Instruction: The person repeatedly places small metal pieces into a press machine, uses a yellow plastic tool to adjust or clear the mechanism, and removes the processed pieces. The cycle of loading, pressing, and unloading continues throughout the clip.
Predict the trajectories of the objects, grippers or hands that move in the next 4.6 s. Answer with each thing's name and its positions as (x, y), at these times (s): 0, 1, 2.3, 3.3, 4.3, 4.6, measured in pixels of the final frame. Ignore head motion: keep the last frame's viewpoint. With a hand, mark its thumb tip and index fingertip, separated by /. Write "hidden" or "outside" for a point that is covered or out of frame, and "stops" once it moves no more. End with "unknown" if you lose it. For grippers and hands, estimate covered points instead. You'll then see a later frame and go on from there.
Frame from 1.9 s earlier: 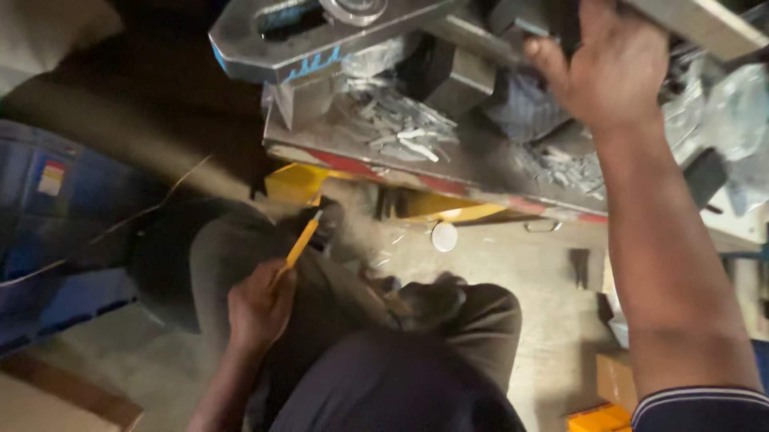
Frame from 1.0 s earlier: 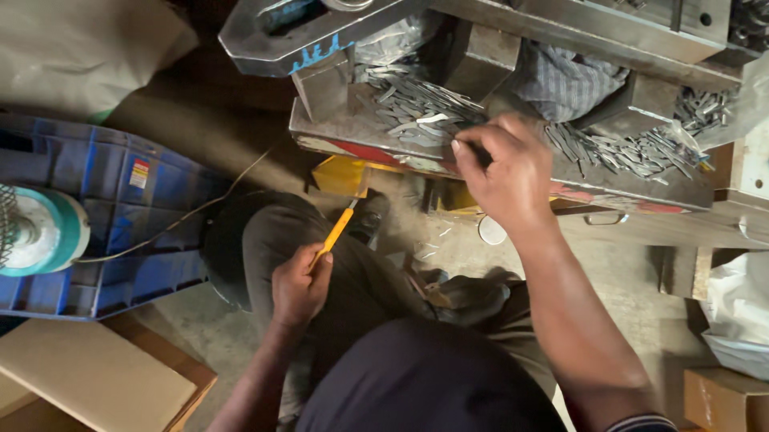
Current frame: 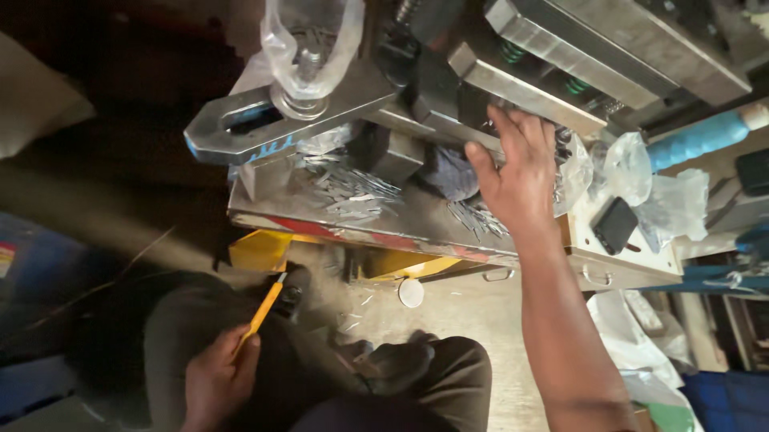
yellow utility knife: (263, 311) (269, 313) (265, 313) (456, 143) (447, 110) (452, 111)
left hand: (255, 339)/(249, 328) (263, 342)/(257, 332) (260, 348)/(253, 334) (430, 165)/(431, 155) (431, 112)/(432, 108) (435, 111)/(434, 107)
right hand: (471, 144)/(495, 107) (463, 120)/(486, 70) (445, 137)/(497, 68) (428, 246)/(435, 234) (434, 255)/(440, 237) (432, 253)/(440, 240)

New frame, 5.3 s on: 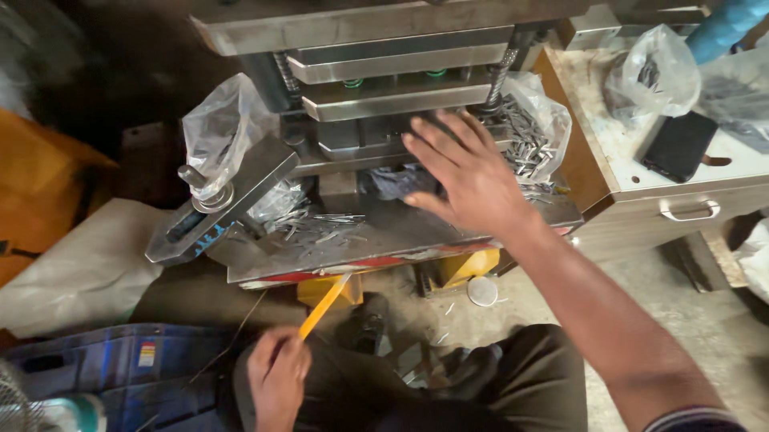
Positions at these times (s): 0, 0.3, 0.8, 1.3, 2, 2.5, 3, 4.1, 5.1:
yellow utility knife: (321, 310) (286, 356) (288, 349) (286, 348) (284, 345) (286, 345) (285, 345) (297, 343) (292, 343)
left hand: (297, 339)/(298, 332) (271, 375)/(265, 360) (273, 365)/(271, 352) (272, 367)/(270, 353) (267, 360)/(264, 349) (257, 365)/(269, 343) (271, 364)/(268, 349) (286, 373)/(284, 362) (276, 376)/(279, 365)
right hand: (412, 197)/(416, 138) (384, 160)/(402, 97) (423, 182)/(439, 108) (451, 151)/(469, 112) (640, 183)/(653, 180) (488, 184)/(495, 164) (447, 149)/(439, 125) (422, 137)/(443, 87) (418, 124)/(439, 78)

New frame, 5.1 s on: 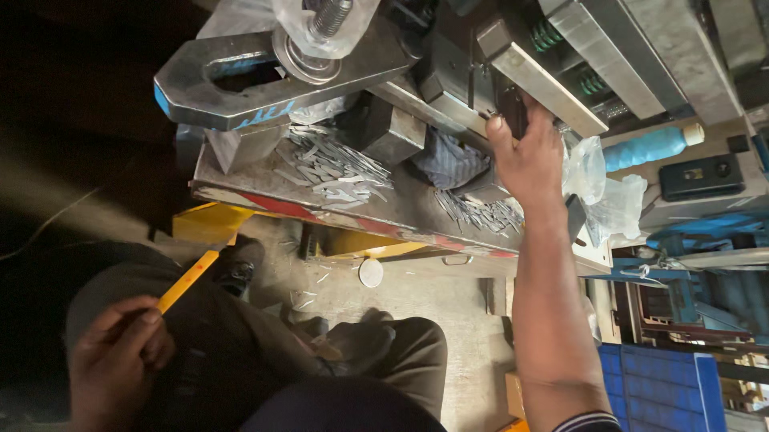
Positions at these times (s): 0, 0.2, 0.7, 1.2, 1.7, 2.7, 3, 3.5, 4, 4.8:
small thin metal strip: hidden hidden hidden hidden hidden hidden (435, 222) (460, 216) hidden hidden
right hand: (492, 118)/(526, 88) (491, 121)/(524, 86) (484, 122)/(522, 94) (477, 202)/(492, 188) (440, 213)/(444, 206) (403, 240)/(426, 217) (423, 235)/(434, 231) (474, 226)/(476, 221) (487, 123)/(514, 97) (484, 95)/(508, 72)

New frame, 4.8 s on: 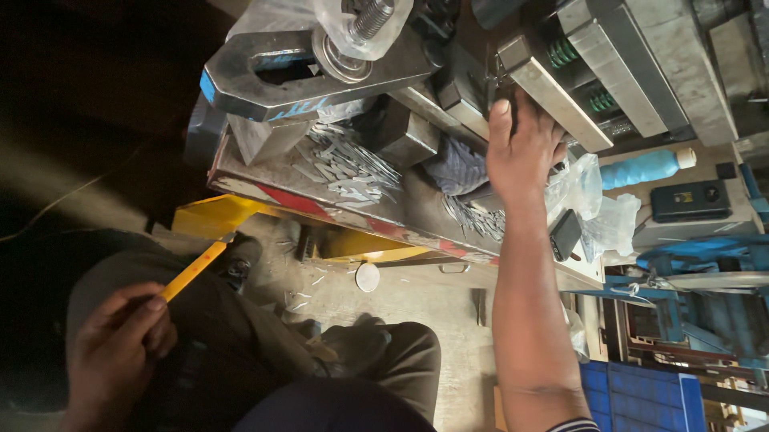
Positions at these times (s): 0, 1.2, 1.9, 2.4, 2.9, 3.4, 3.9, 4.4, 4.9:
right hand: (498, 106)/(521, 86) (492, 104)/(521, 89) (496, 96)/(522, 86) (499, 102)/(525, 85) (499, 107)/(520, 89) (473, 133)/(524, 98) (475, 139)/(537, 102) (486, 131)/(540, 96) (487, 138)/(541, 105)

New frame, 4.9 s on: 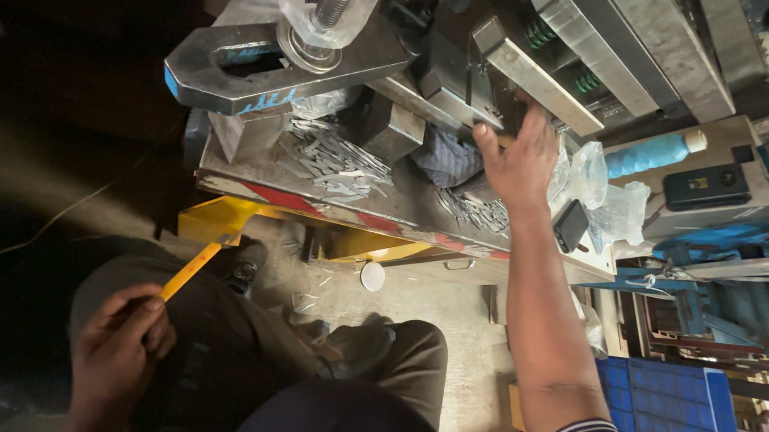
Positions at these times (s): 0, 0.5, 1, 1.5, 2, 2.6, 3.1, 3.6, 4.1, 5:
yellow utility knife: (189, 271) (186, 271) (184, 279) (184, 276) (210, 272) (206, 271) (256, 256) (478, 105) (478, 103) (456, 86)
left hand: (151, 308)/(161, 292) (153, 298)/(155, 282) (157, 298)/(161, 284) (158, 290)/(161, 275) (185, 287)/(195, 268) (183, 283)/(188, 272) (219, 278)/(227, 267) (455, 111)/(459, 102) (461, 103)/(463, 97) (442, 77)/(441, 74)
right hand: (475, 126)/(529, 89) (377, 297)/(395, 258) (317, 364)/(327, 351) (313, 356)/(328, 357) (320, 353)/(325, 355) (324, 353)/(329, 355) (332, 338)/(334, 332) (344, 336)/(349, 324) (347, 334)/(350, 321) (345, 332)/(346, 314)

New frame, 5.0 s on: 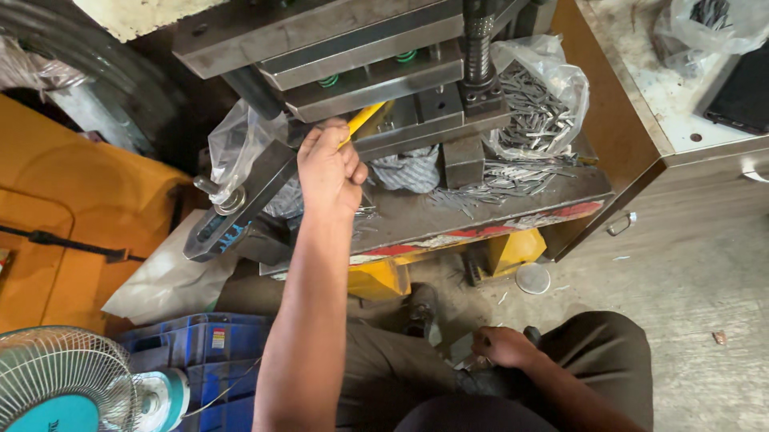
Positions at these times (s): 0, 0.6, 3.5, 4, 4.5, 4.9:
yellow utility knife: (361, 120) (383, 116) (329, 338) (331, 352) stops
left hand: (343, 127)/(341, 125) (362, 136)/(364, 130) (323, 348)/(324, 341) (317, 334)/(319, 330) (310, 331)/(307, 325) (320, 346)/(313, 338)

